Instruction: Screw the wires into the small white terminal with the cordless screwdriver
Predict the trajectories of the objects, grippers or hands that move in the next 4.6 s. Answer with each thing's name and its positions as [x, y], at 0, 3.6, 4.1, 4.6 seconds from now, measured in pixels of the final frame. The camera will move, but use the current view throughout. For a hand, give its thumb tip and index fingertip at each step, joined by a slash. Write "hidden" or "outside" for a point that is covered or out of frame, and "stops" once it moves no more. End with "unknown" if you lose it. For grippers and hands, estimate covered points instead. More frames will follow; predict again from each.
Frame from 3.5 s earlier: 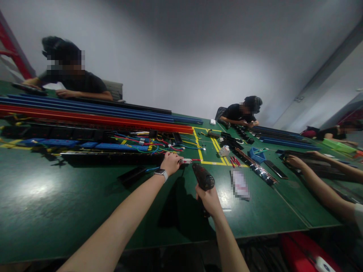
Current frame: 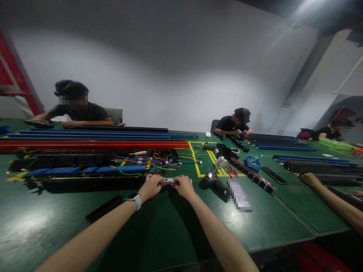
small white terminal block: [168, 182] [104, 190] [104, 186] hidden
long black power strip with wires: [94, 184] [27, 185] [17, 182] [65, 181]
left hand: [164, 183]/[164, 183] [81, 193]/[86, 180] [101, 181]/[103, 164] [146, 176]/[147, 166]
right hand: [173, 183]/[173, 179] [114, 194]/[117, 190] [109, 194]/[114, 186] [164, 181]/[161, 179]

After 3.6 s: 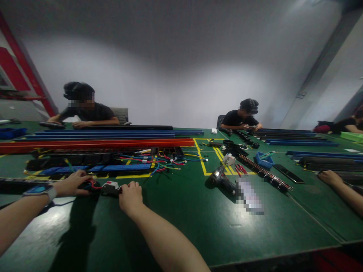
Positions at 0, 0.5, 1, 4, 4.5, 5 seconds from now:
long black power strip with wires: [28, 187] [14, 186] [60, 184] stops
small white terminal block: hidden hidden hidden [208, 165] [188, 177] [185, 177]
blue socket strip with wires: [95, 169] [95, 169] [96, 169] [116, 168] [114, 169] [113, 169]
left hand: [90, 191]/[94, 178] [107, 180]/[109, 163] [151, 175]/[152, 165] [178, 176]/[179, 177] stops
right hand: [120, 193]/[123, 189] [115, 193]/[120, 185] [169, 180]/[166, 178] [208, 161]/[211, 163] [189, 179]/[189, 175] [186, 178]/[186, 176]

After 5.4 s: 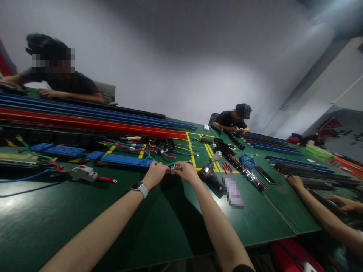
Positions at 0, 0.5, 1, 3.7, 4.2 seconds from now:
black cordless screwdriver: [211, 178] [211, 178] [209, 176] [177, 194] [178, 193]
right hand: [176, 170]/[174, 168] [175, 174]/[174, 170] [200, 176]/[205, 162] [175, 198]/[178, 181] [176, 197]/[177, 188]

